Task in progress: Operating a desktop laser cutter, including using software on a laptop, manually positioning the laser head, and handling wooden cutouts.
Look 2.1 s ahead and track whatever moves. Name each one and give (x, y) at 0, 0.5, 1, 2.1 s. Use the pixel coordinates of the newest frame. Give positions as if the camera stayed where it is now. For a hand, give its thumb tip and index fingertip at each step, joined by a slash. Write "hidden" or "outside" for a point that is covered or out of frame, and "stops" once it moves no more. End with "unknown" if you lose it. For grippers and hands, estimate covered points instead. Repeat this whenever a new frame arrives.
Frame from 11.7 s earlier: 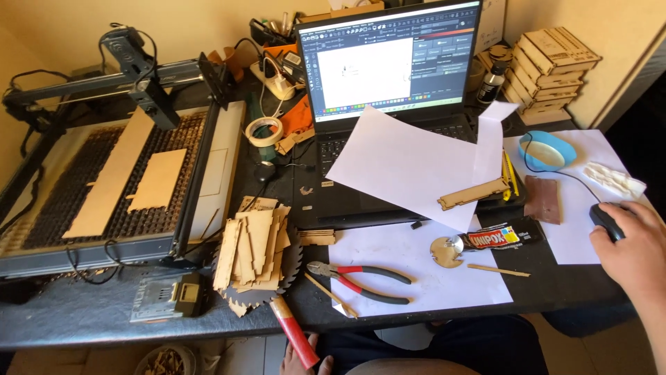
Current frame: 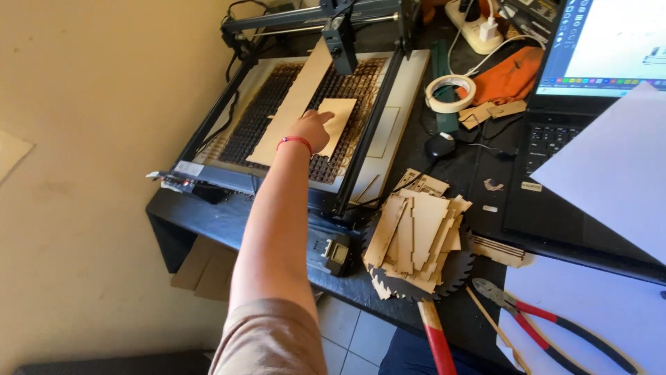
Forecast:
left hand: (322, 138)/(335, 119) (327, 147)/(333, 126) (334, 145)/(335, 126) (340, 148)/(335, 153)

